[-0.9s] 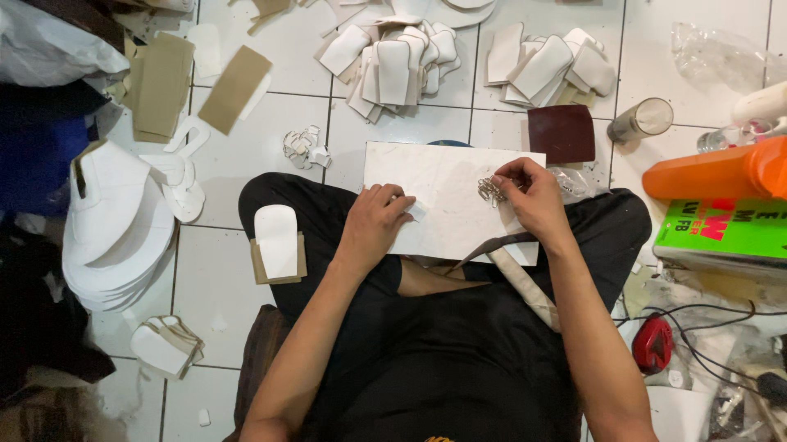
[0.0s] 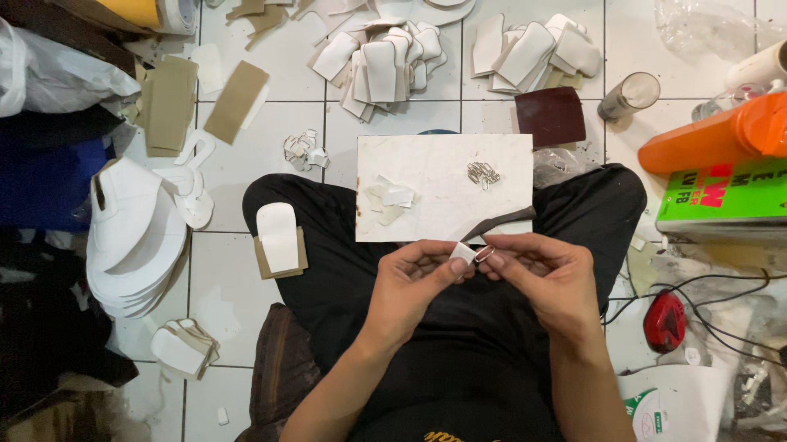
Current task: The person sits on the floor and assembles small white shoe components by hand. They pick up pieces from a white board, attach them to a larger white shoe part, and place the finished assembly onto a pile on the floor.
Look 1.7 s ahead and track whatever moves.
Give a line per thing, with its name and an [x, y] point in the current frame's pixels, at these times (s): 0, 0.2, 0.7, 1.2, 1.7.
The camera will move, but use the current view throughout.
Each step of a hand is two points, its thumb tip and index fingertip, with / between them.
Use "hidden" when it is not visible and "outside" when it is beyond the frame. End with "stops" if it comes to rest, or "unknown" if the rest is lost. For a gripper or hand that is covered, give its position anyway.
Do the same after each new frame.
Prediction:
small white strip: [462, 255] [468, 273] [482, 293] [470, 286] [475, 282]
small metal buckle ring: [483, 254] [488, 268] [493, 281] [512, 273] [500, 282]
left hand: [470, 263]/[466, 249] [473, 271]/[471, 263] [486, 296]/[482, 278] [462, 285]/[477, 279] [472, 285]/[474, 274]
right hand: [488, 258]/[492, 238] [492, 276]/[499, 254] [496, 290]/[506, 273] [520, 283]/[525, 269] [503, 296]/[512, 285]

